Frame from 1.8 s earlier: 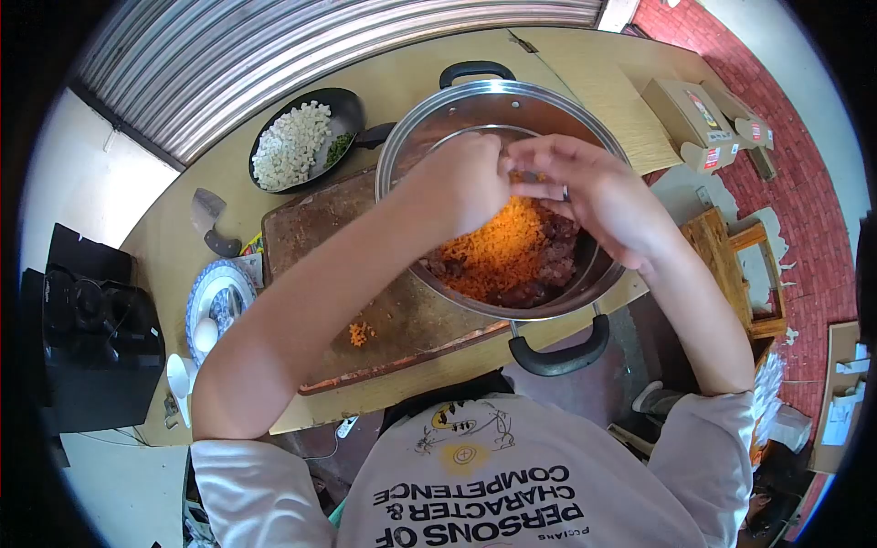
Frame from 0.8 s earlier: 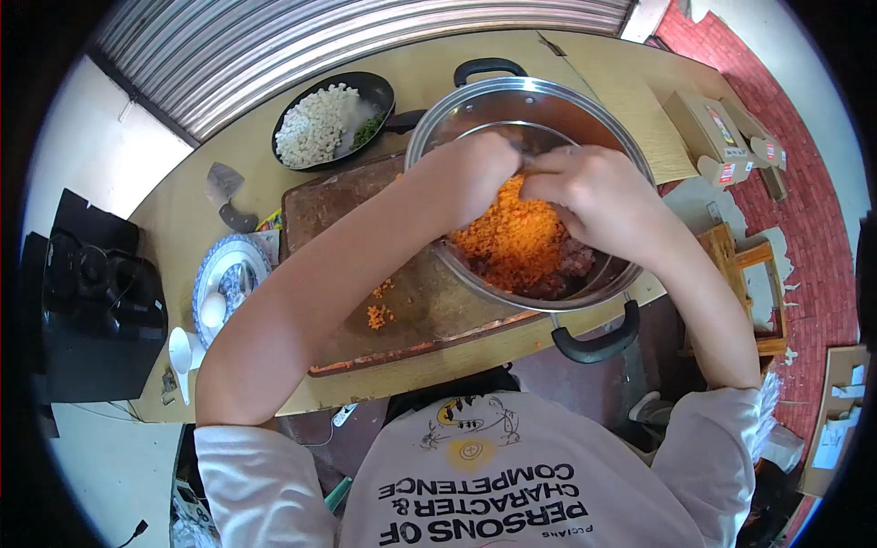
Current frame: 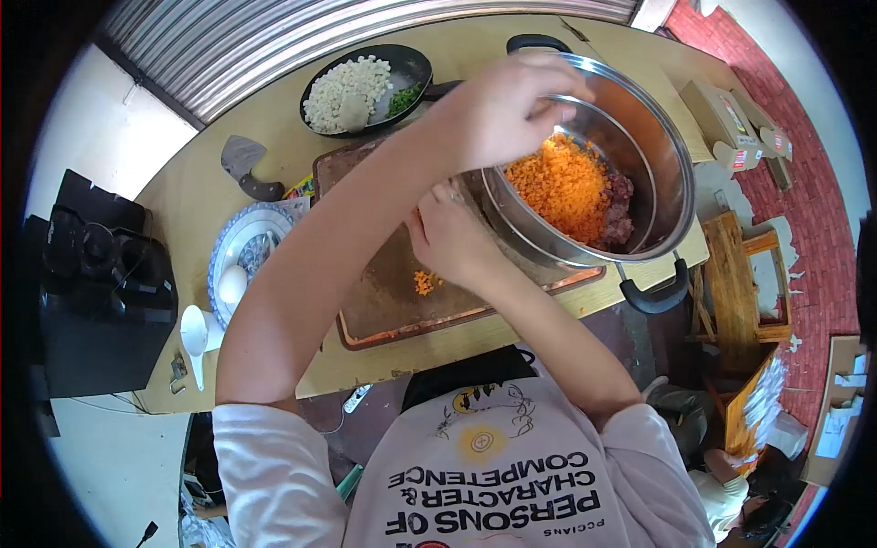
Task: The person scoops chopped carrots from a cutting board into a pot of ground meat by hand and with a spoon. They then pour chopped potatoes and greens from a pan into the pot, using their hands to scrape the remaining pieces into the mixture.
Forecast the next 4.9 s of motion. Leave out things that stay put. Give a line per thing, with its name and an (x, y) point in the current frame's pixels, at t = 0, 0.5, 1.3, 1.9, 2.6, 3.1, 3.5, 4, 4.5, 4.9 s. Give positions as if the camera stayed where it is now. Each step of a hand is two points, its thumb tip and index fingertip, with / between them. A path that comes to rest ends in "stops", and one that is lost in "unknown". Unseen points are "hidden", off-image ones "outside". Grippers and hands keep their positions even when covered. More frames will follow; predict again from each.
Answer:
metal spoon: (270, 244) (270, 244) (270, 244) (270, 244) (270, 244) (270, 266) (268, 250) (439, 198) (425, 212) (402, 228)
small heap of chopped carrots: (426, 281) (426, 281) (422, 268) (411, 266) stops
left hand: (567, 121)/(586, 105) (365, 152)/(382, 130) (408, 264)/(412, 233) (391, 230)/(407, 213) (373, 255)/(377, 235) (370, 256)/(368, 252) (404, 269)/(400, 255) (346, 237)/(348, 222) (328, 240)/(333, 222) (315, 252)/(322, 235)
right hand: (408, 212)/(411, 177) (409, 255)/(395, 237) (443, 259)/(424, 229) (445, 280)/(453, 228) (411, 240)/(406, 233) (270, 300)/(272, 294) (290, 269)/(296, 254) (464, 246)/(462, 209) (465, 262)/(458, 222) (460, 266)/(430, 226)

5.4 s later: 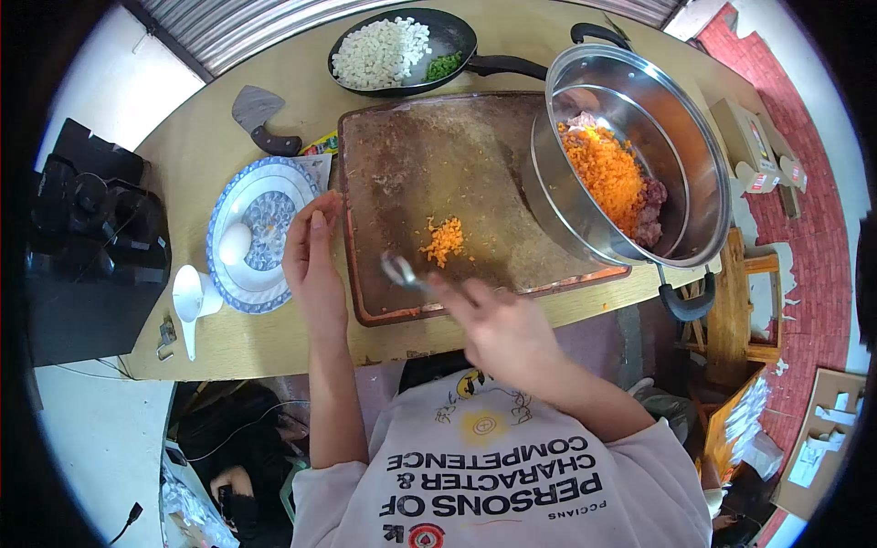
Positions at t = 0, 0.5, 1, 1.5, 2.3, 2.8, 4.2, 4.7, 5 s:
metal spoon: (417, 282) (474, 232) (504, 246) (473, 262) (670, 194) (692, 208) (531, 247) (503, 254) (496, 250)
small heap of chopped carrots: (444, 240) (444, 240) (444, 240) (454, 241) (641, 144) (642, 190) hidden hidden hidden
left hand: (316, 214)/(329, 196) (396, 214)/(407, 194) (427, 212)/(451, 195) (417, 211)/(446, 182) (620, 77)/(640, 61) (669, 147)/(675, 103) (585, 127)/(600, 110) (427, 157)/(446, 145) (418, 195)/(437, 187)
right hand: (474, 324)/(436, 283) (526, 289)/(512, 241) (523, 308)/(521, 260) (494, 313)/(486, 275) (680, 245)/(670, 202) (706, 259)/(695, 225) (557, 290)/(550, 260) (538, 298)/(522, 271) (540, 296)/(524, 268)

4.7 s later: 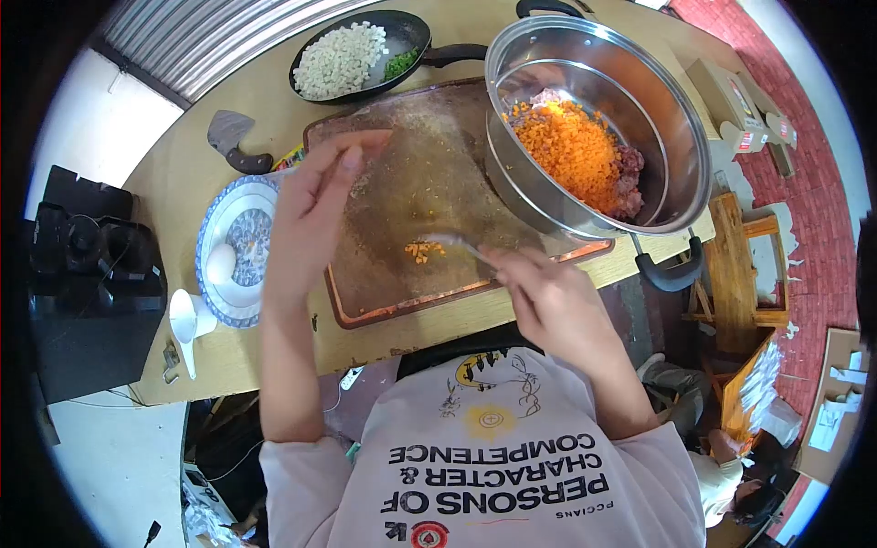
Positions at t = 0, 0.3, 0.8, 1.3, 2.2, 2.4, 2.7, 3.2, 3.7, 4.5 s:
steel pot with black handles: (596, 130) (596, 130) (596, 130) (596, 130) (596, 130) (596, 130) (596, 130) (590, 131) (486, 179) (427, 206)
metal spoon: (462, 242) (456, 239) (489, 255) (448, 281) (652, 110) (662, 131) (662, 144) (668, 120) (581, 127) (523, 22)
left hand: (367, 156)/(387, 142) (374, 195)/(396, 184) (402, 223)/(425, 203) (384, 224)/(411, 195) outside (621, 97)/(611, 61) (606, 113)/(608, 58) (530, 129)/(558, 103) (388, 205)/(408, 177) (446, 237)/(442, 126)
right hand: (506, 284)/(486, 258) (509, 281)/(489, 254) (509, 311)/(507, 276) (472, 334)/(470, 309) (687, 175)/(675, 135) (698, 176)/(685, 160) (705, 177)/(688, 160) (699, 150)/(697, 146) (622, 183)/(650, 181) (518, 6)/(468, 54)

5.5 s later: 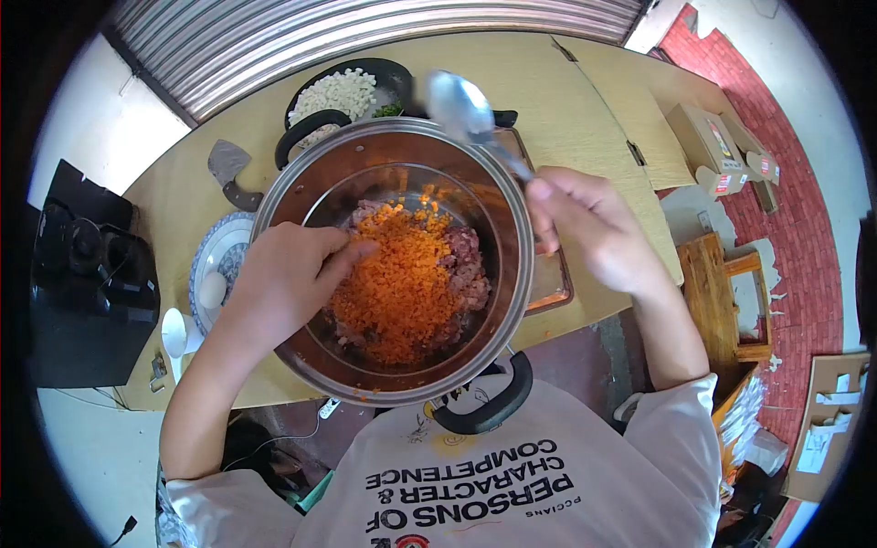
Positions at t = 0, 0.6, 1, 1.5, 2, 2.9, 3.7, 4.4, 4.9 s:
black frying pan: (349, 96) (349, 96) (349, 96) (345, 99) (445, 99) (366, 199) (273, 287) (279, 292) (266, 284)
chopped greens: (389, 111) (389, 111) (389, 111) (389, 111) (491, 128) (486, 210) (340, 249) (302, 260) (280, 235)
left hand: (343, 269)/(336, 265) (342, 280)/(340, 271) (341, 282)/(352, 261) (329, 292)/(349, 268) (340, 289)/(353, 271) (155, 255)/(232, 214) (156, 374)/(179, 327) (163, 386)/(185, 342) (160, 384)/(178, 342)
right hand: (534, 188)/(544, 232) (509, 233)/(514, 230) (481, 127)/(478, 119) (421, 123)/(448, 114) (543, 158)/(569, 160) (609, 231)/(619, 197) (468, 209)/(451, 166) (335, 283)/(285, 233) (322, 250)/(312, 244)

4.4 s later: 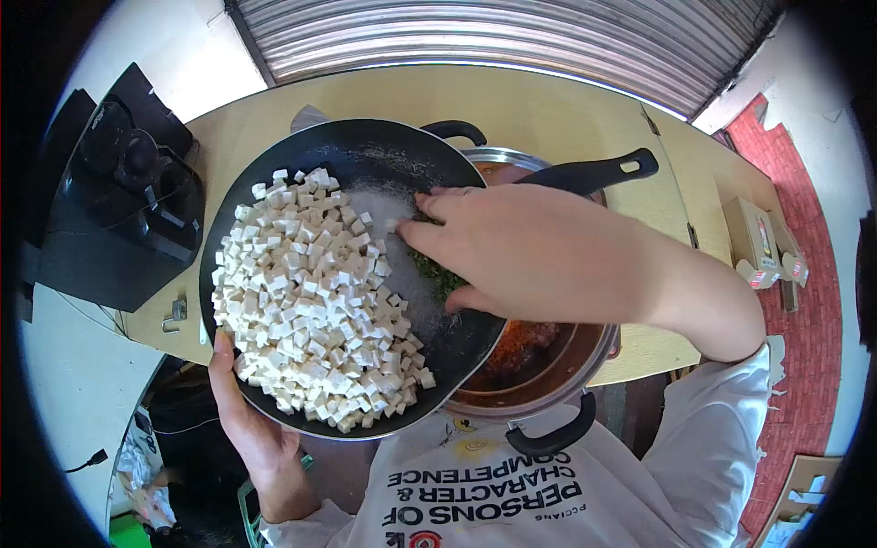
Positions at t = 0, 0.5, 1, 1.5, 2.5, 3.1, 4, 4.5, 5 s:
black frying pan: (352, 279) (339, 267) (317, 254) (319, 258) (331, 259) (344, 259) (341, 252) (341, 249) (347, 238)
chopped greens: (433, 263) (411, 230) (534, 251) (509, 300) stops
left hand: (211, 342)/(247, 301) (208, 338)/(237, 299) (194, 332)/(216, 289) (190, 348)/(213, 299) (193, 337)/(224, 295) (205, 331)/(239, 290) (208, 324)/(237, 286) (214, 323)/(246, 280) (220, 306)/(247, 271)
right hand: (463, 295)/(428, 232) (457, 260)/(447, 251) (555, 256)/(523, 238) (553, 252)/(535, 238) (448, 221)/(431, 218) (375, 201)/(387, 193) (472, 228)/(428, 212) (454, 255)/(453, 249) (476, 259)/(479, 255)

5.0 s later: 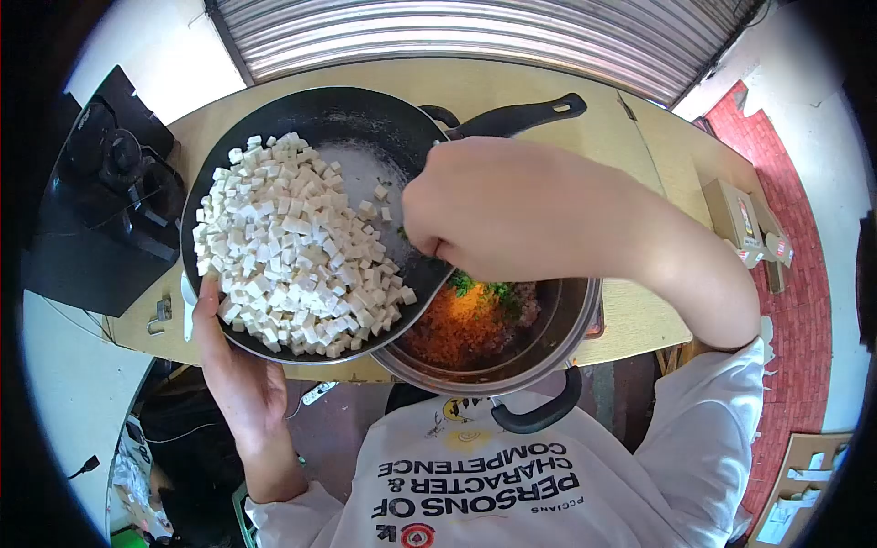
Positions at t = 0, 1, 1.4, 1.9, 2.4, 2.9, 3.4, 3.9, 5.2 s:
right hand: (446, 229)/(450, 227) (416, 174)/(404, 176) (429, 250)/(424, 246) (533, 243)/(522, 251) (426, 214)/(411, 217) (442, 270)/(446, 261) (520, 228)/(517, 227) (449, 214)/(417, 202) (484, 216)/(462, 206)

